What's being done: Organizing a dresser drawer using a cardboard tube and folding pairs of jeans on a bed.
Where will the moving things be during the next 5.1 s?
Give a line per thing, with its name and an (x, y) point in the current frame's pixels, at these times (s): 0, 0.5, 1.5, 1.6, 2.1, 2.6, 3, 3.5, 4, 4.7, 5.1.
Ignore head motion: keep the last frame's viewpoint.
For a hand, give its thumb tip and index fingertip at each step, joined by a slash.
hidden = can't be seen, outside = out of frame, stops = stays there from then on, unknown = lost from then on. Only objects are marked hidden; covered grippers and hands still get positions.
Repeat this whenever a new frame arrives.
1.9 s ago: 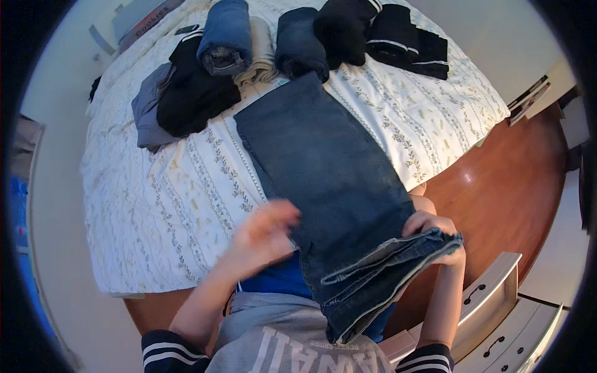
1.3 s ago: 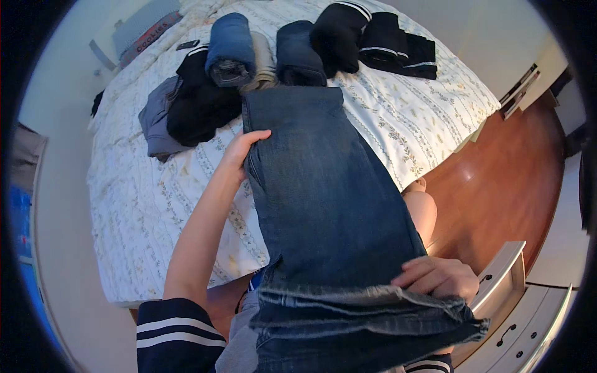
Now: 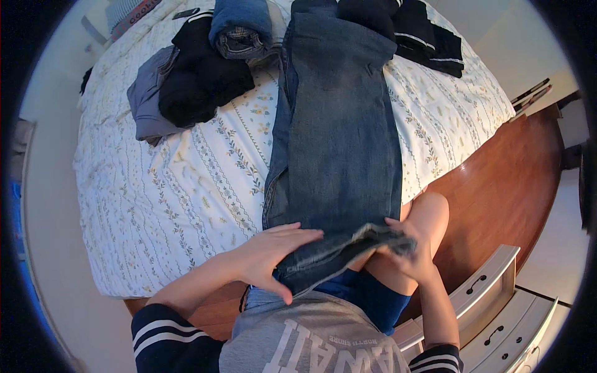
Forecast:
dark blue faded jeans: (336, 149) (336, 129) (336, 159) (342, 161) (328, 147) (271, 181) (273, 177) (264, 176) (262, 172) (278, 168) (279, 168)
left hand: (298, 296)/(321, 235) (285, 193)/(290, 194) (303, 126)/(315, 112) (334, 64)/(341, 41) (159, 78)/(158, 74) (173, 235)/(152, 215) (208, 256)/(217, 229) (186, 237)/(189, 222) (279, 269)/(289, 253) (261, 225)/(255, 221) (251, 223)/(248, 220)
right hand: (378, 258)/(384, 239) (389, 189)/(390, 180) (362, 251)/(380, 225) (358, 258)/(374, 229) (469, 187)/(462, 166) (323, 192)/(332, 175) (325, 240)/(310, 225) (301, 229)/(280, 208) (276, 208)/(280, 201) (325, 222)/(323, 211) (321, 208)/(326, 204)

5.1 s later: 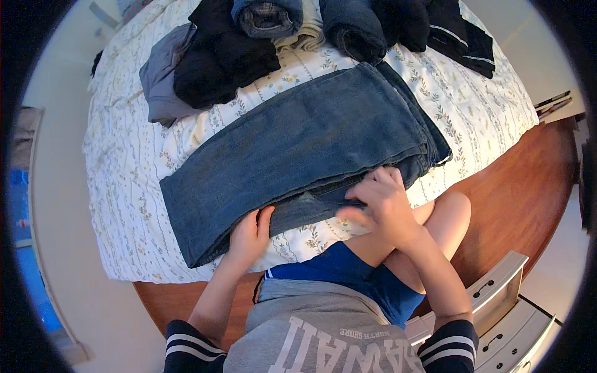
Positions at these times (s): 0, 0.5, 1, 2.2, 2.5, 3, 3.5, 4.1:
dark blue faded jeans: (303, 157) (305, 155) (302, 158) (287, 162) (290, 157) (306, 151) (305, 150) (296, 154)
left hand: (270, 212)/(267, 208) (273, 228)/(275, 212) (326, 236)/(318, 200) (217, 200)/(192, 172) (256, 192)/(236, 147) (363, 168)/(363, 123) (386, 172)/(379, 115) (377, 168)/(364, 103)
right hand: (347, 203)/(352, 199) (344, 189)/(346, 182) (360, 185)/(355, 165) (300, 194)/(290, 163) (306, 193)/(299, 159) (401, 145)/(432, 112) (409, 135)/(402, 127) (394, 143)/(384, 100)

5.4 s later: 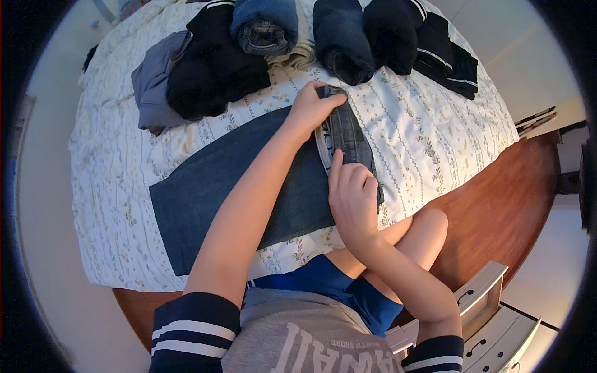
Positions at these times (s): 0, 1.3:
left hand: (341, 95)/(327, 88) (333, 158)/(363, 138)
right hand: (349, 180)/(343, 152) (366, 188)/(380, 163)

